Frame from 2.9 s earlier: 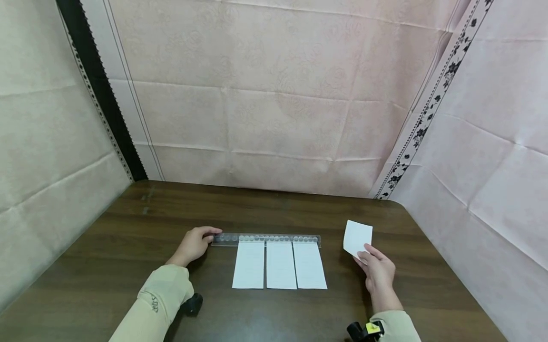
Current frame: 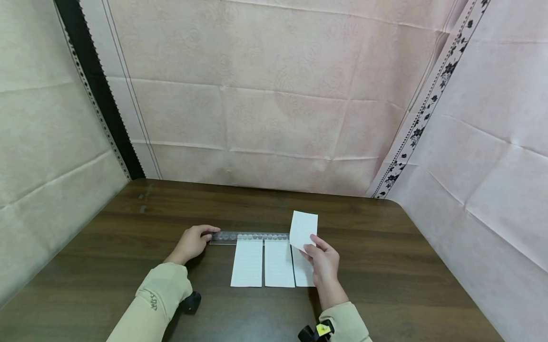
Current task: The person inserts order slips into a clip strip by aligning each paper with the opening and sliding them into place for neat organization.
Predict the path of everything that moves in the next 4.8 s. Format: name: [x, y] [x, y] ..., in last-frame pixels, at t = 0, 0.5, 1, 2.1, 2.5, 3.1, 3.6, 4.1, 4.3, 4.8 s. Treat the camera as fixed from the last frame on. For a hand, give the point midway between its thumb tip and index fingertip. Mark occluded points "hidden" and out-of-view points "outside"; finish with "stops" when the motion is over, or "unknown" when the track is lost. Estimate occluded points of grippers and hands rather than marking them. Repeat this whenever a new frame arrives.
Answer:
white paper order slip: [303, 231] [290, 230] [277, 234] [253, 242] [243, 248] [227, 256] [221, 262] [220, 260] stops
right hand: [306, 241] [293, 240] [281, 243] [256, 253] [245, 258] [231, 266] [225, 272] [223, 270] stops

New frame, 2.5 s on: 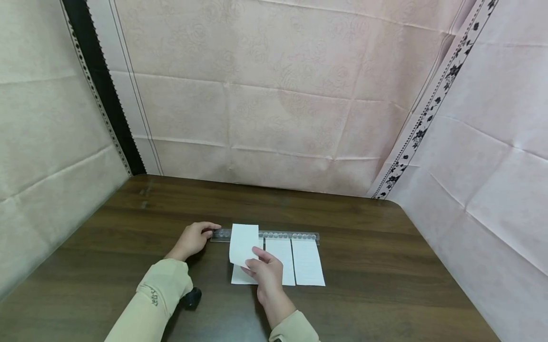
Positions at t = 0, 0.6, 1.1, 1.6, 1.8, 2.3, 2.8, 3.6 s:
white paper order slip: [244, 246] [228, 254] [222, 259] [221, 258] stops
right hand: [247, 256] [232, 264] [226, 269] [225, 267] [224, 267] [224, 264] [223, 263] [231, 259]

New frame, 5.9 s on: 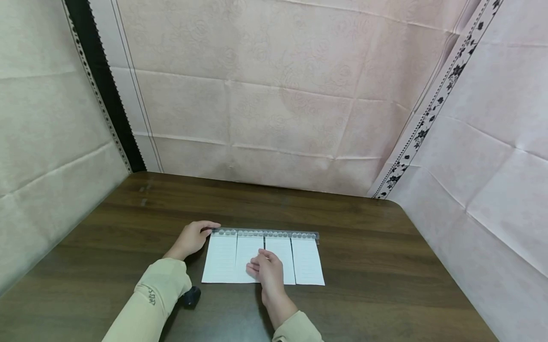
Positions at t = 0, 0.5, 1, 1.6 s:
right hand: [256, 255] [261, 243] [237, 253] unknown

